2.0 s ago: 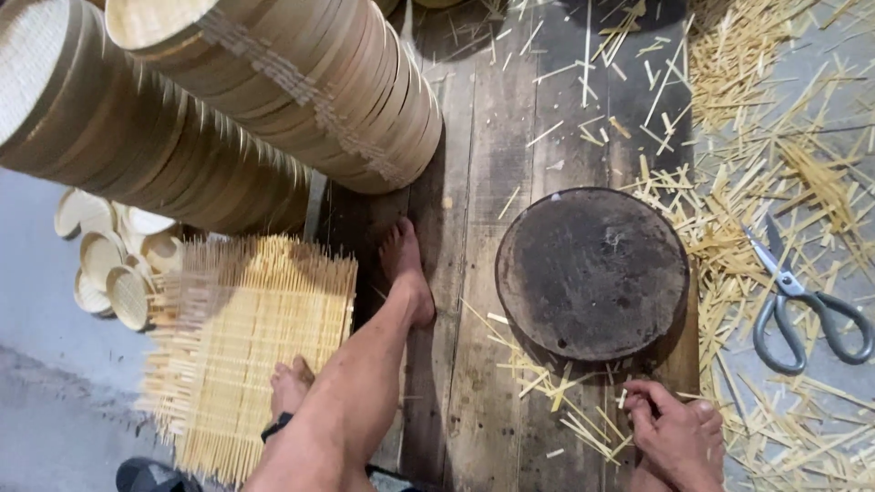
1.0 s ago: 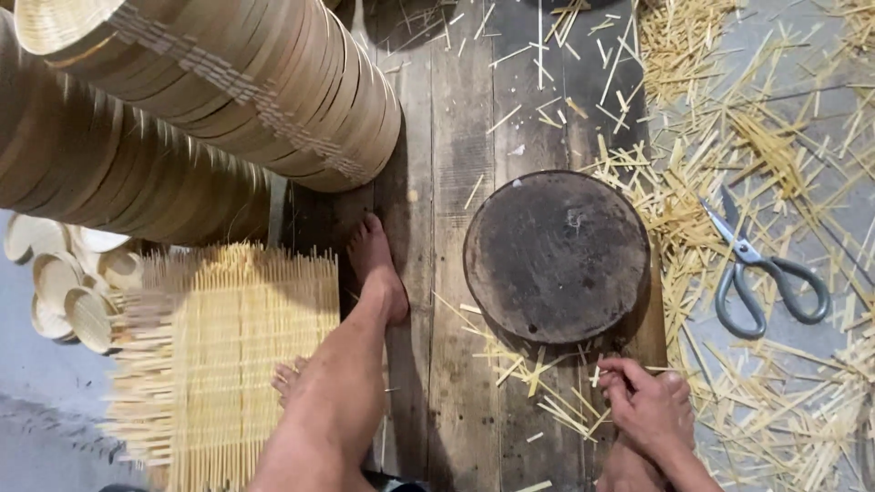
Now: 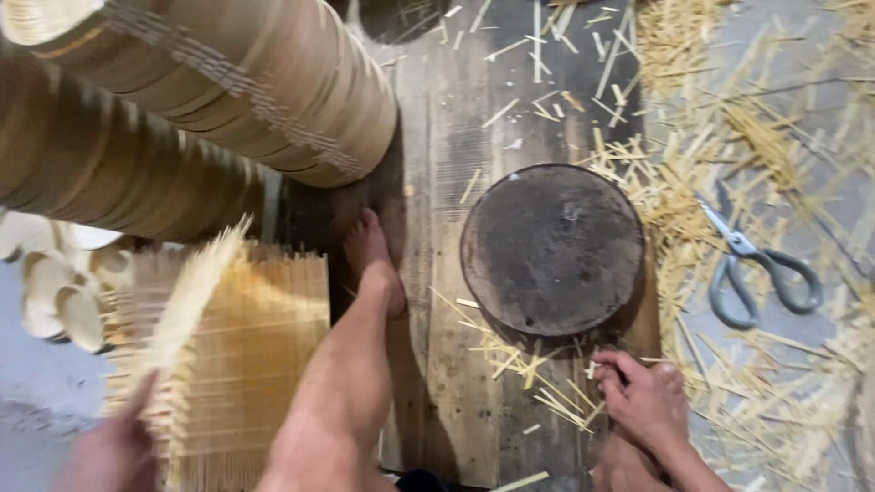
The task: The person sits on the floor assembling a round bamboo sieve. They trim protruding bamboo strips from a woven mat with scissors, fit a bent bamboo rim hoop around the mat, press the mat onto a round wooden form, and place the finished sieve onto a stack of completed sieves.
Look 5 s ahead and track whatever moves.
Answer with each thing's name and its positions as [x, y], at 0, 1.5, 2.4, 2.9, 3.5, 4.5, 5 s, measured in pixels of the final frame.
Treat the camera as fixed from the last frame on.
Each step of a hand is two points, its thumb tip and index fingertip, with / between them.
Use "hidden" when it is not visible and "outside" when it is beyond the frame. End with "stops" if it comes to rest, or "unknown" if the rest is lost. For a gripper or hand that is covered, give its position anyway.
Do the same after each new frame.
woven bamboo mat: [185, 342] [586, 249] stops
bamboo rim hoop: hidden hidden outside [656, 265] [614, 271] [576, 255] [582, 259]
left hand: [305, 374]/[280, 307] [554, 351]/[581, 291] [870, 397]/outside [481, 216]/[505, 226] [485, 209]/[501, 230] [483, 258]/[476, 252] [492, 262]/[483, 255]
right hand: [607, 374]/[598, 359] [681, 286]/[698, 273] outside outside/[841, 189] [803, 218]/[744, 229] [679, 248]/[686, 235] [685, 252]/[695, 242]

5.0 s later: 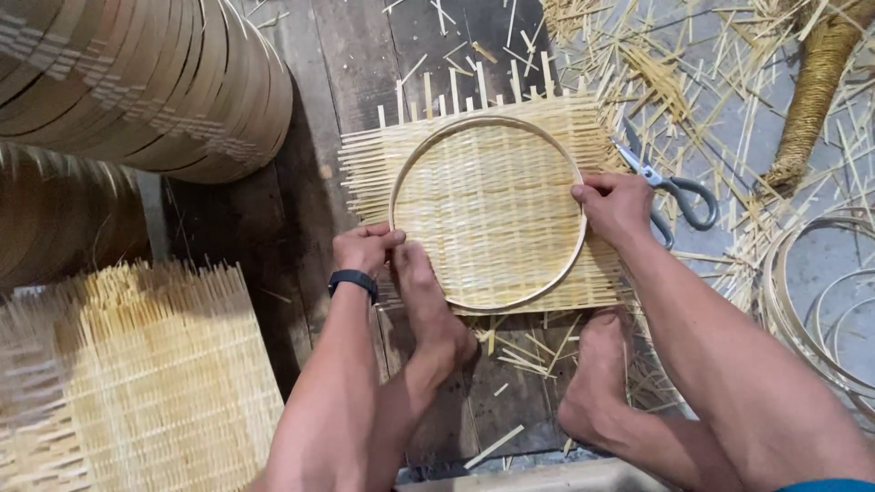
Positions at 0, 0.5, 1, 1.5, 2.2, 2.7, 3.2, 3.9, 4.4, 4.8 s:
woven bamboo mat: [481, 208] [481, 208] [481, 208] [498, 186] [494, 180] [493, 197] [497, 220] [474, 194] [483, 198] [462, 187]
bamboo rim hoop: [488, 215] [488, 215] [493, 217] [508, 215] [499, 201] [494, 216] [496, 232] [474, 199] [482, 203] [462, 189]
left hand: [400, 234]/[389, 228] [400, 237]/[392, 233] [470, 139]/[463, 116] [476, 127]/[476, 120] [478, 119]/[481, 115] [470, 121]/[465, 135] [468, 130]/[455, 149] [341, 155]/[362, 165] [386, 204]/[385, 213] [341, 211]/[357, 196]
right hand: [577, 190]/[584, 179] [580, 192]/[587, 182] [584, 197]/[588, 190] [470, 307]/[470, 238] [502, 151]/[499, 123] [510, 101]/[514, 105] [540, 127]/[541, 160] [643, 100]/[656, 122] [592, 209]/[593, 206] [619, 187]/[594, 188]

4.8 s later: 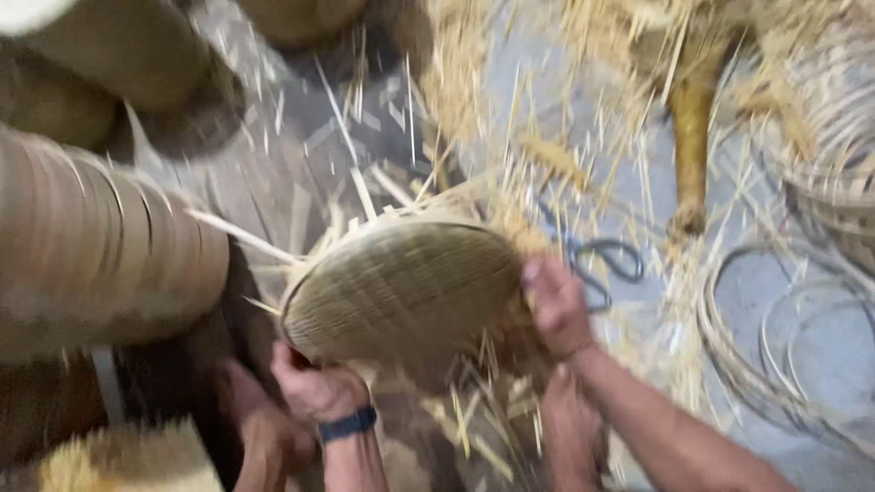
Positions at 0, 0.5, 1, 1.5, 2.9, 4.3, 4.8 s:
woven bamboo mat: [403, 287] [459, 328] [452, 333] [469, 351] [454, 340] [446, 334] [442, 345]
bamboo rim hoop: [403, 290] [459, 328] [452, 333] [469, 351] [454, 340] [447, 334] [443, 345]
round dark wooden form: hidden [458, 327] [448, 329] [469, 348] [455, 336] [449, 332] [445, 342]
gray-handled scissors: [581, 254] [581, 254] [581, 254] [580, 259] [530, 278] [540, 273] [533, 279]
left hand: [289, 338]/[305, 318] [341, 329]/[321, 328] [448, 362]/[370, 345] [409, 307]/[364, 262] [492, 353]/[454, 295] [486, 371]/[441, 320] [464, 305]/[387, 322]
right hand: [537, 271]/[521, 270] [549, 295]/[558, 264] [456, 335]/[431, 286] [596, 291]/[607, 269] [543, 294]/[558, 277] [561, 284]/[571, 276] [545, 289]/[559, 269]

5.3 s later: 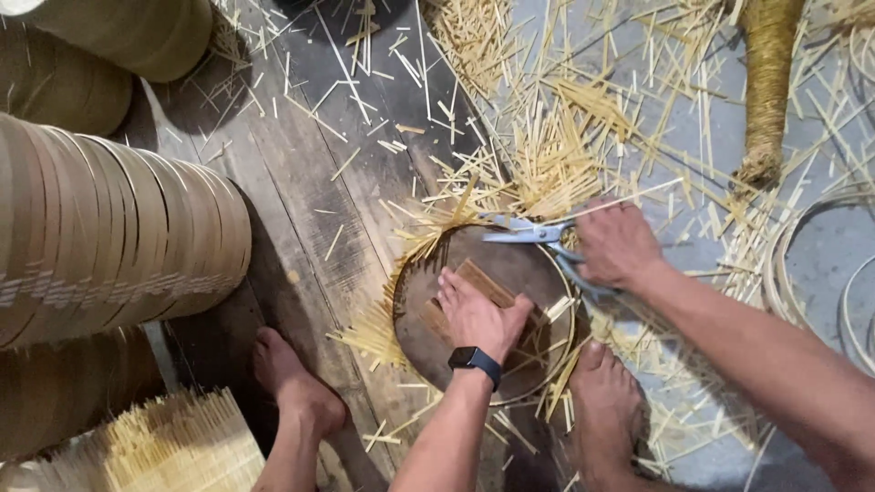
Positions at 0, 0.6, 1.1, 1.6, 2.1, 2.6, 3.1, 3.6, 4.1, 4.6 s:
bamboo rim hoop: [484, 314] [475, 315] [475, 313] [475, 315] [481, 316] [480, 318] [484, 324] [481, 332] stops
round dark wooden form: [484, 313] [475, 315] [475, 313] [475, 315] [481, 316] [480, 318] [484, 324] [481, 332] stops
gray-handled scissors: [554, 238] [565, 238] [536, 235] [544, 239] [554, 241] [566, 241] [554, 243] [532, 245] [593, 209] [608, 216]
left hand: [525, 302]/[441, 272] [521, 328]/[459, 264] [504, 356]/[488, 274] [484, 292]/[441, 267] [493, 294]/[478, 269] [520, 308]/[501, 281] [531, 330]/[515, 297] [528, 367]/[518, 324] [537, 370]/[517, 337] [525, 339]/[508, 325]
right hand: [569, 247]/[594, 218] [583, 248]/[598, 229] [567, 245]/[581, 229] [565, 250]/[588, 229] [592, 254]/[601, 237] [588, 244]/[601, 232] [575, 251]/[586, 227] [560, 257]/[583, 230] [599, 225]/[611, 224] [708, 290]/[720, 293]

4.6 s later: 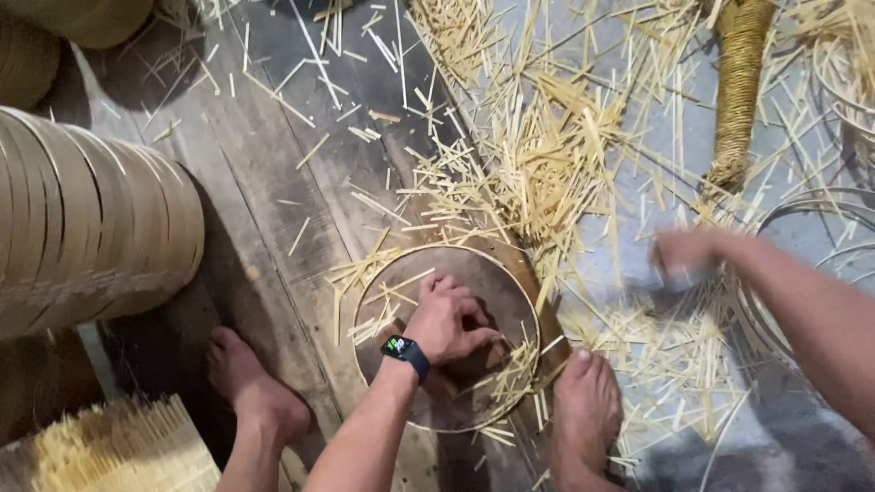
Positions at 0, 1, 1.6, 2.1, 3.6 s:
bamboo rim hoop: [447, 339] [455, 336] [452, 332] [447, 325] [454, 284]
round dark wooden form: [447, 339] [456, 339] [453, 327] [452, 314] [474, 285]
gray-handled scissors: [576, 213] [610, 229] stops
left hand: [495, 340]/[477, 327] [479, 246]/[465, 239] [359, 306]/[358, 305] [369, 357]/[373, 366] [407, 380]/[389, 321]
right hand: [661, 282]/[671, 283] [541, 303]/[551, 292] [533, 327]/[542, 324] [537, 304]/[542, 295] [463, 320]/[462, 295]

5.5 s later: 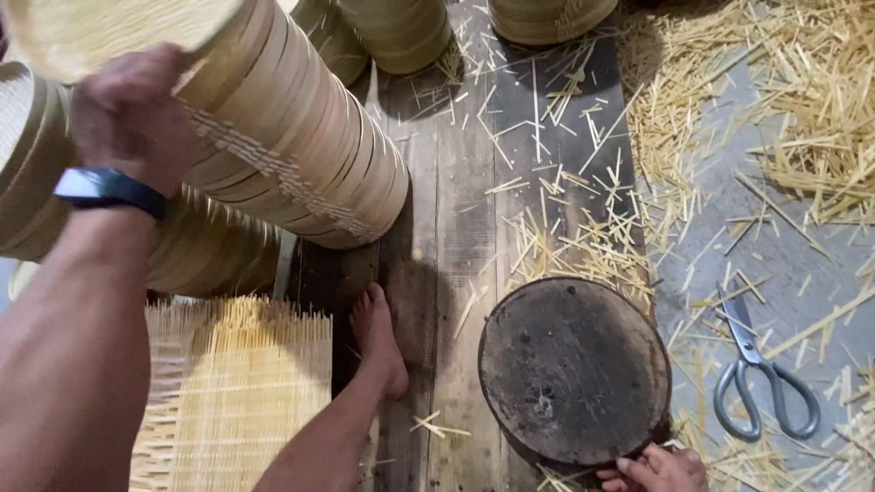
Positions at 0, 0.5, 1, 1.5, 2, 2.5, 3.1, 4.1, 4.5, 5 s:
woven bamboo mat: [123, 21] [151, 44] [194, 45] [194, 45] [194, 45] hidden hidden hidden hidden hidden
bamboo rim hoop: [130, 30] [159, 51] [196, 50] [196, 50] [196, 50] hidden hidden hidden hidden hidden
round dark wooden form: [574, 370] [579, 357] [585, 343] [591, 327] hidden hidden hidden hidden hidden hidden
woven bamboo mat: [246, 399] [246, 399] [246, 399] [272, 362] [578, 361] [580, 335] stops
bamboo rim hoop: hidden hidden hidden hidden hidden hidden outside outside outside [682, 414]
left hand: [376, 282]/[368, 288] [370, 280]/[370, 293] [346, 318]/[308, 299] [461, 351]/[451, 295] [530, 452]/[579, 424] [538, 383]/[540, 337] [563, 425]/[594, 362] [745, 376]/[756, 421] [616, 351]/[633, 440] [544, 331]/[562, 348]

